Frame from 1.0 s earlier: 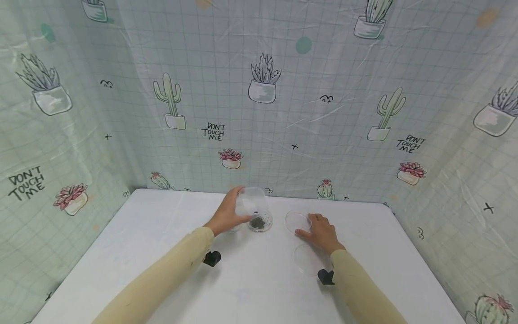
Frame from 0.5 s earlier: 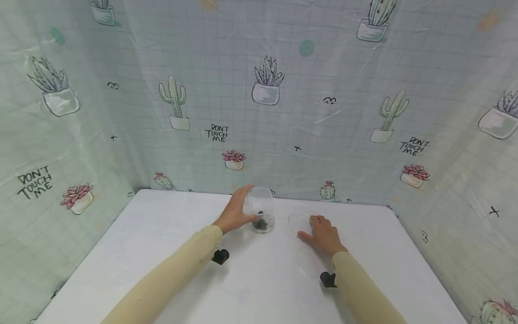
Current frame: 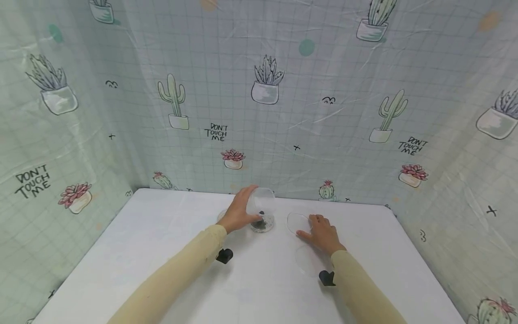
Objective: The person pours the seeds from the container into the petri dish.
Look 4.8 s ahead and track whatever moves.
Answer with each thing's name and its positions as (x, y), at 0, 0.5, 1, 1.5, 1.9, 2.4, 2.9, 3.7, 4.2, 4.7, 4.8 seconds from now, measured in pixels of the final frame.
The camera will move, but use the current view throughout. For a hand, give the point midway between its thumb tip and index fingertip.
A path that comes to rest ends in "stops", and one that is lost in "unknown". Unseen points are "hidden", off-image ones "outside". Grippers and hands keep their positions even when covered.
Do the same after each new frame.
translucent plastic container: (261, 203) (268, 205) (274, 205) (279, 207) (281, 208) (283, 208) (287, 210) (296, 208) (293, 208) (285, 206) (280, 206)
left hand: (258, 202) (264, 203) (272, 203) (279, 204) (285, 206) (288, 208) (292, 209) (306, 211) (301, 210) (288, 205) (285, 205)

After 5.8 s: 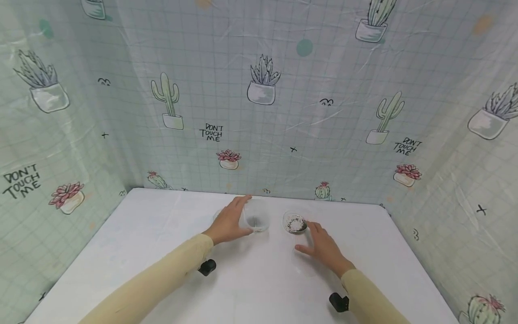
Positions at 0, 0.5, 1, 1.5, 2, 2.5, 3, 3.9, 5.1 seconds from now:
translucent plastic container: (254, 215) (235, 225) (220, 233) (206, 232) (199, 230) stops
clear petri dish lid: (307, 257) (307, 257) (307, 257) (303, 255) (301, 248) (301, 237) (298, 226) (295, 222) (292, 220)
left hand: (250, 214) (231, 224) (215, 232) (199, 230) (192, 228) (190, 226) (195, 223) stops
right hand: (300, 235) (297, 250) (297, 261) (297, 258) (296, 249) (297, 234) (295, 226) (292, 221) (288, 219)

